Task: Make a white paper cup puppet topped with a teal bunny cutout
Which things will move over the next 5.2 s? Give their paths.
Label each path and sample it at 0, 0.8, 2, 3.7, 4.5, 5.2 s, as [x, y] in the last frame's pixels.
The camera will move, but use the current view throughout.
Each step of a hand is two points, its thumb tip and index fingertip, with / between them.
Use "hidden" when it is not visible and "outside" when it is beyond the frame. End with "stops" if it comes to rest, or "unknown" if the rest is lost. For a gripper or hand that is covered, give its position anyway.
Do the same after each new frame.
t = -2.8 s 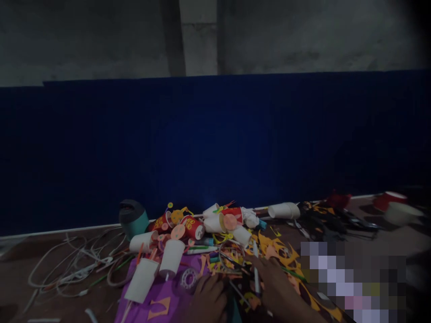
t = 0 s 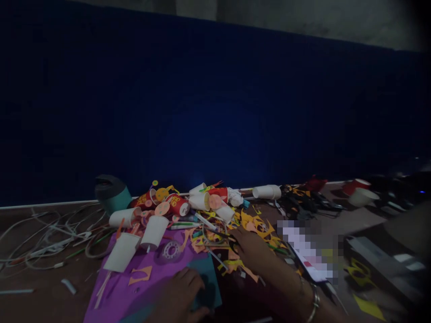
black-handled scissors: [221, 247] [233, 263] [229, 260] [209, 319] [202, 307] [200, 305]
large teal paper sheet: [198, 284] [175, 293] [172, 289] [167, 310] [166, 303] [170, 298]
left hand: [205, 312]/[204, 294] [196, 300]/[200, 307] [194, 298]/[199, 303] [185, 311]/[188, 319] [186, 317]/[190, 316] [185, 318]/[187, 322]
right hand: [240, 247]/[228, 234] [250, 267]/[247, 270] [228, 259]/[224, 263] outside outside [190, 311]/[195, 312]

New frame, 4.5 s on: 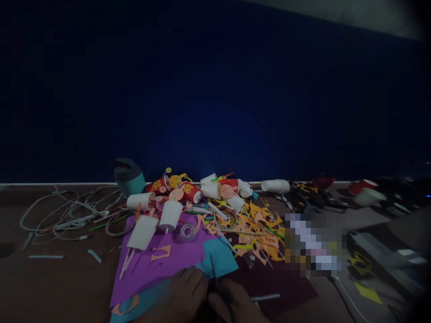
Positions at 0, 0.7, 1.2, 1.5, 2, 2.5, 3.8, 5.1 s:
black-handled scissors: [216, 282] [217, 279] [250, 267] [229, 258] [230, 259] [245, 246] [263, 221] [221, 210]
large teal paper sheet: [190, 273] [190, 270] [195, 271] [198, 271] [206, 273] hidden [221, 240] [221, 240]
left hand: [206, 287]/[208, 287] [203, 289]/[204, 292] [201, 284]/[206, 281] [199, 293]/[207, 278] [212, 277]/[214, 262] unknown
right hand: [208, 303]/[212, 300] [210, 282]/[211, 284] [250, 279]/[244, 270] [239, 272]/[229, 257] [235, 271]/[229, 256] [235, 252]/[235, 243] [256, 221]/[253, 217] [212, 222]/[211, 218]

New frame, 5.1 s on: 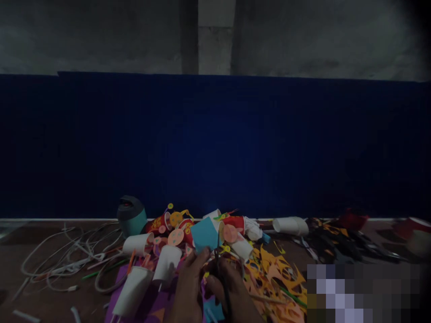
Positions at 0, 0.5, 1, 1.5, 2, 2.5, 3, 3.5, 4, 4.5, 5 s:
left hand: [214, 250]/[213, 251] [216, 252]/[214, 256] [217, 254]/[214, 251] [216, 256]/[214, 248] [218, 258]/[216, 253] [218, 259]/[215, 256] [217, 259]/[213, 254] [217, 257]/[215, 248] [215, 254]/[214, 240] [215, 251]/[213, 245] [215, 247]/[216, 245]
right hand: [205, 281]/[206, 274] [207, 277]/[213, 280] [207, 277]/[214, 282] [210, 275]/[214, 280] [211, 272]/[214, 277] [211, 273]/[216, 278] [215, 274]/[216, 273] [213, 270]/[217, 282] [213, 269]/[218, 281] [214, 267]/[220, 281] [212, 270]/[216, 280]

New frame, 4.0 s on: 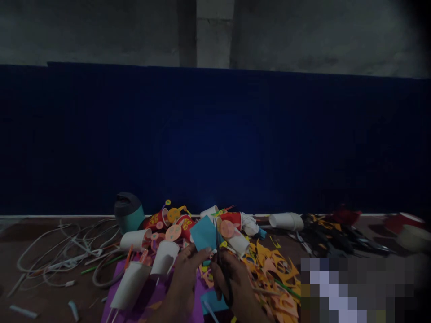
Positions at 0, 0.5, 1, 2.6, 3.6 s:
left hand: [212, 249]/[211, 235] [211, 246]/[210, 240] [212, 242]/[213, 240] [209, 239]/[208, 238] [210, 243]/[212, 241]

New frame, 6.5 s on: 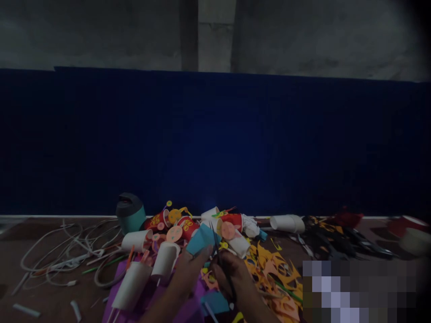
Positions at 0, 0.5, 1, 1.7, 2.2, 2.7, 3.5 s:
left hand: [212, 245]/[215, 247] [213, 244]/[213, 248] [214, 247]/[215, 249] [212, 241]/[214, 238] [214, 244]/[217, 239] [211, 240]/[211, 239] [207, 240]/[209, 242]

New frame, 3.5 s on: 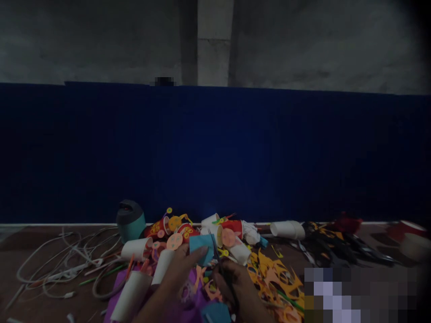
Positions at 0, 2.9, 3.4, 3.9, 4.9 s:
left hand: [208, 247]/[210, 250] [214, 254]/[213, 258] [212, 256]/[212, 243] [211, 259]/[212, 247] [208, 253]/[210, 242]

